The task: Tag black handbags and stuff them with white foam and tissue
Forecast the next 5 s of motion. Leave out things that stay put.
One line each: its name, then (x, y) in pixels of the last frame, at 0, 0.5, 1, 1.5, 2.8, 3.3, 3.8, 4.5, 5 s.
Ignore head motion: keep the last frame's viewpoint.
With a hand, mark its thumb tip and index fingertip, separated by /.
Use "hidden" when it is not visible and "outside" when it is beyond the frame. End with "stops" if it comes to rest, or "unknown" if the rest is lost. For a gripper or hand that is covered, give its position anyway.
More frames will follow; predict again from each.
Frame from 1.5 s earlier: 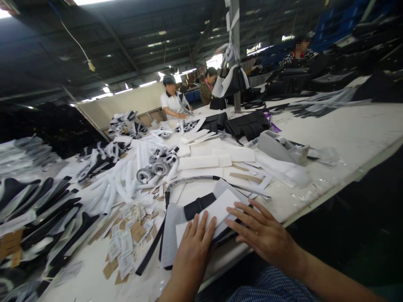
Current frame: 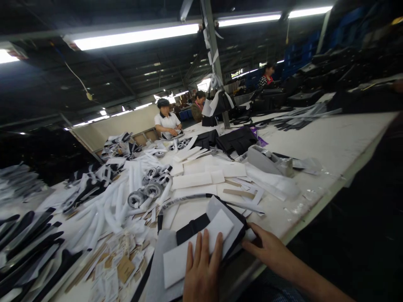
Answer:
black handbag wrapped in tissue: (194, 242) (192, 243) (186, 231) (177, 224) hidden hidden (171, 215) (174, 217) (175, 218)
white rectangular foam pad: (198, 247) (195, 247) (172, 243) hidden hidden hidden hidden hidden hidden
translucent tissue strip: hidden hidden hidden hidden hidden (230, 198) (233, 194) (233, 229) (233, 229)
left hand: (215, 256)/(220, 235) (212, 257)/(213, 239) (181, 261)/(186, 229) (166, 249)/(158, 228) unknown
right hand: (240, 240)/(234, 222) (237, 239)/(231, 225) (234, 213)/(228, 209) (261, 177)/(256, 175) (203, 209)/(196, 194) (213, 171)/(206, 175) (225, 185)/(224, 167) (231, 192)/(235, 183) (236, 189)/(232, 177)

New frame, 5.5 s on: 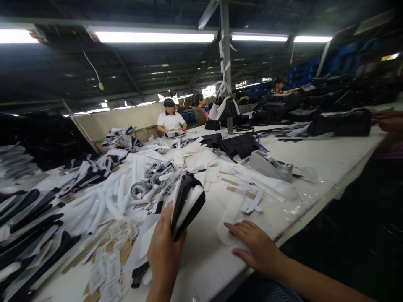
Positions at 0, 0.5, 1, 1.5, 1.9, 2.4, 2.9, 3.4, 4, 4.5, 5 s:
black handbag wrapped in tissue: (184, 208) (183, 207) (187, 208) (193, 214) (201, 225) (206, 230) (199, 230) (200, 233) (199, 235) (197, 233) (195, 230)
white rectangular foam pad: hidden hidden hidden (167, 232) (200, 229) (209, 235) (202, 237) (202, 237) (201, 240) stops
translucent tissue strip: (230, 218) (251, 281) (240, 289) (240, 289) (240, 289) hidden hidden hidden hidden hidden (230, 244)
left hand: (177, 226)/(170, 203) (177, 226)/(168, 203) (181, 227)/(174, 203) (188, 231)/(188, 209) (211, 241)/(218, 224) (223, 249)/(230, 234) (219, 246)/(222, 233) (218, 249)/(222, 233) (218, 251)/(222, 235) (217, 253)/(222, 235) (216, 243)/(218, 237)
right hand: (234, 251)/(225, 225) (244, 272)/(230, 244) (217, 243)/(214, 219) (218, 235)/(211, 223) (247, 203)/(235, 206) (238, 187)/(233, 185) unknown

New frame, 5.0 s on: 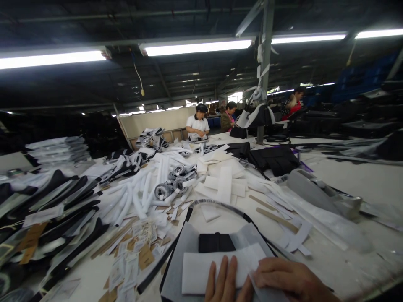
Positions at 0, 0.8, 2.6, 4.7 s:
white rectangular foam pad: (224, 269) (228, 260) hidden (225, 258)
translucent tissue strip: (263, 289) (260, 281) hidden (280, 290)
left hand: (247, 285)/(249, 275) (244, 275)/(250, 257) unknown
right hand: (268, 288)/(255, 289) (285, 301)/(269, 289) unknown

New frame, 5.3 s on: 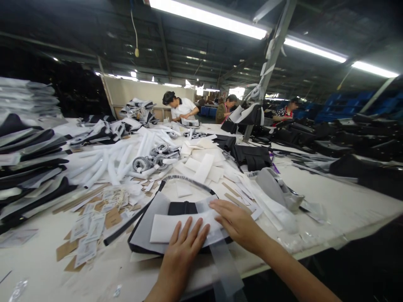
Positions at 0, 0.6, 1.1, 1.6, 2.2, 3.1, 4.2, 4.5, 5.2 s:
black handbag wrapped in tissue: (181, 220) (180, 229) (180, 229) (180, 230) (182, 228) stops
white rectangular foam pad: (188, 226) (186, 239) (185, 237) (185, 237) (186, 235) stops
translucent tissue strip: (222, 256) (222, 252) (225, 248) (224, 245) (211, 205) (206, 204) (215, 227) (213, 227) (216, 232)
left hand: (197, 239)/(209, 226) (204, 249)/(210, 231) (205, 252)/(211, 232) (206, 252)/(211, 231) (204, 250)/(209, 230) (204, 248)/(208, 230) (206, 255)/(215, 238) (206, 258)/(215, 243) (205, 259)/(218, 248)
right hand: (216, 219)/(207, 207) (199, 210)/(201, 212) (216, 216)/(205, 212) (216, 238)/(207, 225) (206, 189)/(204, 189) (204, 192)/(205, 193) (218, 232)/(214, 236) (218, 238)/(214, 242) (217, 239)/(214, 243)

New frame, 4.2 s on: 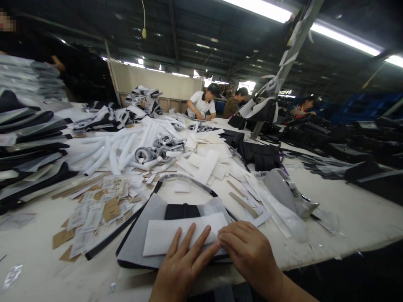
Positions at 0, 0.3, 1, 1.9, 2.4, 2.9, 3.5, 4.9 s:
black handbag wrapped in tissue: (181, 226) (183, 226) (184, 226) (188, 226) (187, 226) (189, 230) stops
translucent tissue strip: (220, 232) (218, 231) (221, 237) (218, 234) (218, 232) (225, 261) (222, 263) outside
left hand: (208, 261)/(219, 243) (208, 263)/(219, 249) (206, 265)/(222, 255) (205, 261)/(220, 250) (209, 266)/(219, 251) (202, 262)/(218, 246) (201, 261)/(217, 246) (205, 263)/(220, 249)
right hand: (223, 237)/(219, 241) (223, 245)/(218, 248) (222, 245)/(218, 249) (210, 213)/(208, 214) (226, 216)/(217, 211) (225, 255)/(220, 246) (227, 251)/(222, 253) outside/(220, 301)

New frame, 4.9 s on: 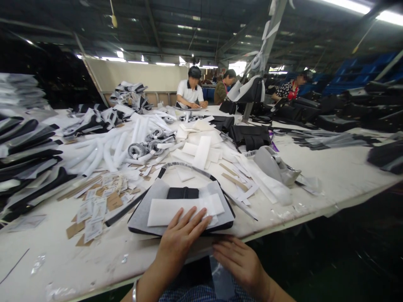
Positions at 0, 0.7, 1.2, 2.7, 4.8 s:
translucent tissue strip: (220, 273) (214, 280) (215, 275) (211, 216) hidden
right hand: (226, 259)/(213, 255) (227, 281)/(208, 271) (228, 267)/(207, 261) (209, 210)/(212, 213) (316, 172)/(307, 175)

